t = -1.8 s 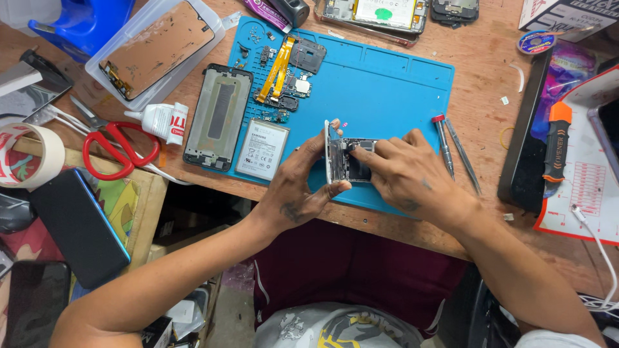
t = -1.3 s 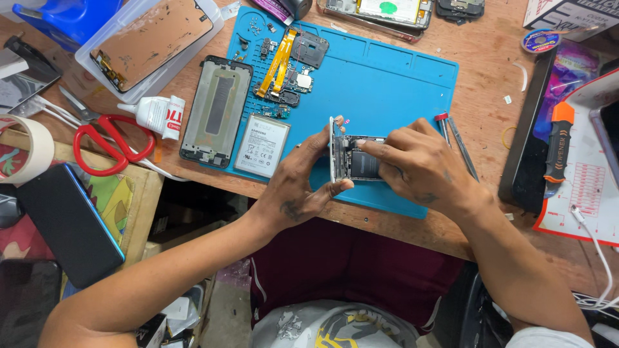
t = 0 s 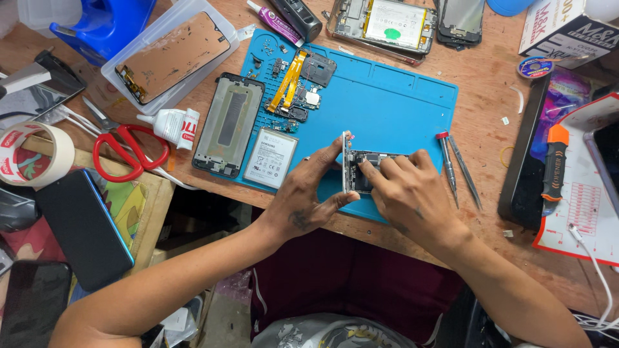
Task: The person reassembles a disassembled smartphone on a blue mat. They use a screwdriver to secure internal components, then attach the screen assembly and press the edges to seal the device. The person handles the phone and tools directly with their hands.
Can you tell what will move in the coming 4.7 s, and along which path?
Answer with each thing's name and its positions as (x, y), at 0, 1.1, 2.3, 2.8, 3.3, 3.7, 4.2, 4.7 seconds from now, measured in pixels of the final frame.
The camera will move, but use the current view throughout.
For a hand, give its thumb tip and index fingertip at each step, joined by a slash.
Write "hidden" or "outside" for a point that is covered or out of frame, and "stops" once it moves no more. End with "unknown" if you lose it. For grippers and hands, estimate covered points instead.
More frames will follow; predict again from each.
right hand: (376, 188)/(368, 162) (372, 185)/(361, 164) (382, 182)/(365, 162) (382, 183)/(367, 162) (379, 186)/(364, 162) (375, 188)/(366, 160) (383, 188)/(367, 160) (387, 179)/(369, 153)

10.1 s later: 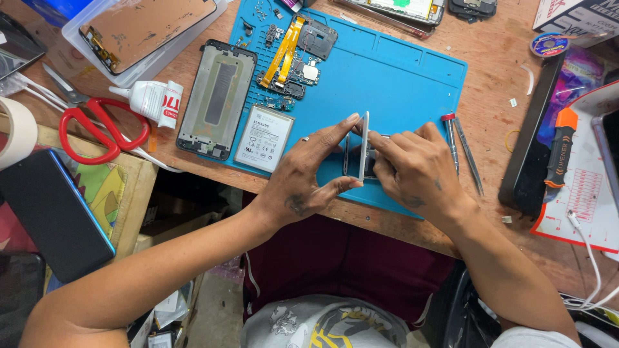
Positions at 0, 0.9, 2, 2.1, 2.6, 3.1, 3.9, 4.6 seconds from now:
white smartphone with screen assembly: (364, 152) (364, 152) (364, 152) (365, 151) (364, 150) (362, 150) (374, 153) (399, 153)
left hand: (363, 193)/(355, 120) (363, 194)/(355, 120) (363, 193)/(354, 119) (363, 192)/(354, 119) (363, 192)/(355, 118) (364, 192)/(355, 117) (368, 191)/(360, 114) (372, 185)/(372, 124)
right hand: (381, 155)/(367, 133) (384, 161)/(368, 139) (379, 164)/(372, 145) (379, 165)/(371, 146) (372, 165)/(377, 159) (379, 165)/(365, 141) (388, 194)/(387, 132) (443, 157)/(447, 107)

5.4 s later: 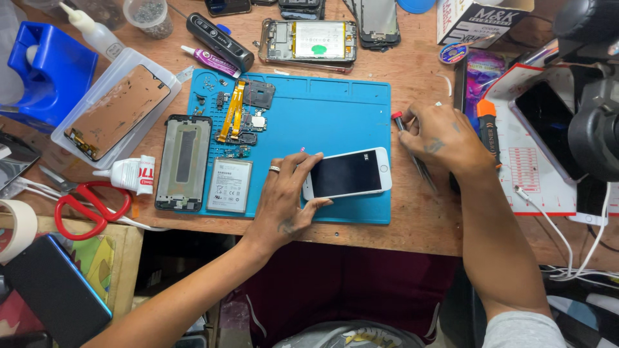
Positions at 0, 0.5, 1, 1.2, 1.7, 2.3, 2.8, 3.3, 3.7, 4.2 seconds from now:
gray phone midframe with black rim: (184, 162) (184, 162) (184, 162) (184, 162) (185, 159) (189, 159) (182, 151) (172, 148) (178, 151) (185, 156)
red-capped precision screwdriver: (406, 138) (404, 122) (409, 123) stops
left hand: (332, 203)/(318, 155) (333, 203)/(318, 154) (328, 205)/(316, 157) (329, 205)/(316, 157) (194, 161)/(159, 139) (212, 168)/(157, 129) (197, 159)/(157, 132) (177, 147)/(145, 130) (190, 153)/(153, 137) (206, 164)/(164, 137)
right hand: (406, 133)/(408, 121) (394, 116)/(401, 100) (345, 213)/(328, 156) (342, 205)/(329, 151) (344, 206)/(330, 152) (341, 207)/(331, 152) (344, 205)/(330, 154) stops

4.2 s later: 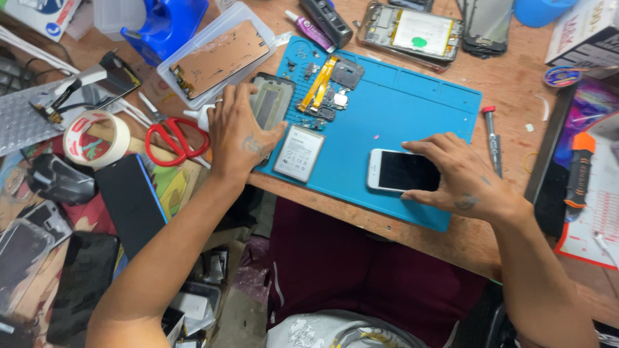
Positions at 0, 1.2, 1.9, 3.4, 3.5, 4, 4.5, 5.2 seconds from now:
stack of dark spare phone screens: (486, 21) (486, 21) (486, 21) outside outside (507, 2) outside outside
left hand: (283, 128)/(254, 93) (373, 200)/(371, 197) (371, 200)/(371, 194) (363, 202)/(366, 194) stops
right hand: (407, 199)/(404, 147) (408, 163)/(414, 137) (416, 147)/(422, 124) (514, 13)/(519, 15) (524, 9)/(525, 13) (501, 49)/(515, 33) (499, 55)/(500, 27) (516, 27)/(521, 22)

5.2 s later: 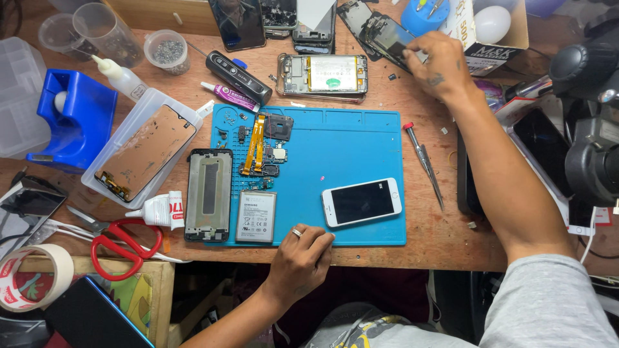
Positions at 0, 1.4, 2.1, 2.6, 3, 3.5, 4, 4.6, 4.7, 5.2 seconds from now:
stack of dark spare phone screens: (397, 43) (379, 37) stops
opened phone with green-stickered battery: (323, 74) (320, 75) (323, 74) (331, 56) (346, 35) (353, 27) (360, 28) (337, 69) (334, 74) (325, 78)
left hand: (329, 244)/(329, 237) (327, 245)/(328, 241) (326, 245)/(328, 241) (326, 246)/(328, 242) (326, 246)/(327, 240) (327, 246)/(329, 239) (326, 244)/(329, 238) (328, 244)/(329, 239) (328, 243)/(329, 239) (338, 251)/(331, 250)
right hand: (408, 52)/(410, 48) (333, 105)/(325, 48) (352, 97)/(332, 51) (359, 82)/(346, 35) (372, 65)/(363, 17) (379, 57)/(373, 5) (388, 58)/(377, 3) (366, 92)/(349, 43) (363, 92)/(344, 46) (353, 96)/(336, 49)

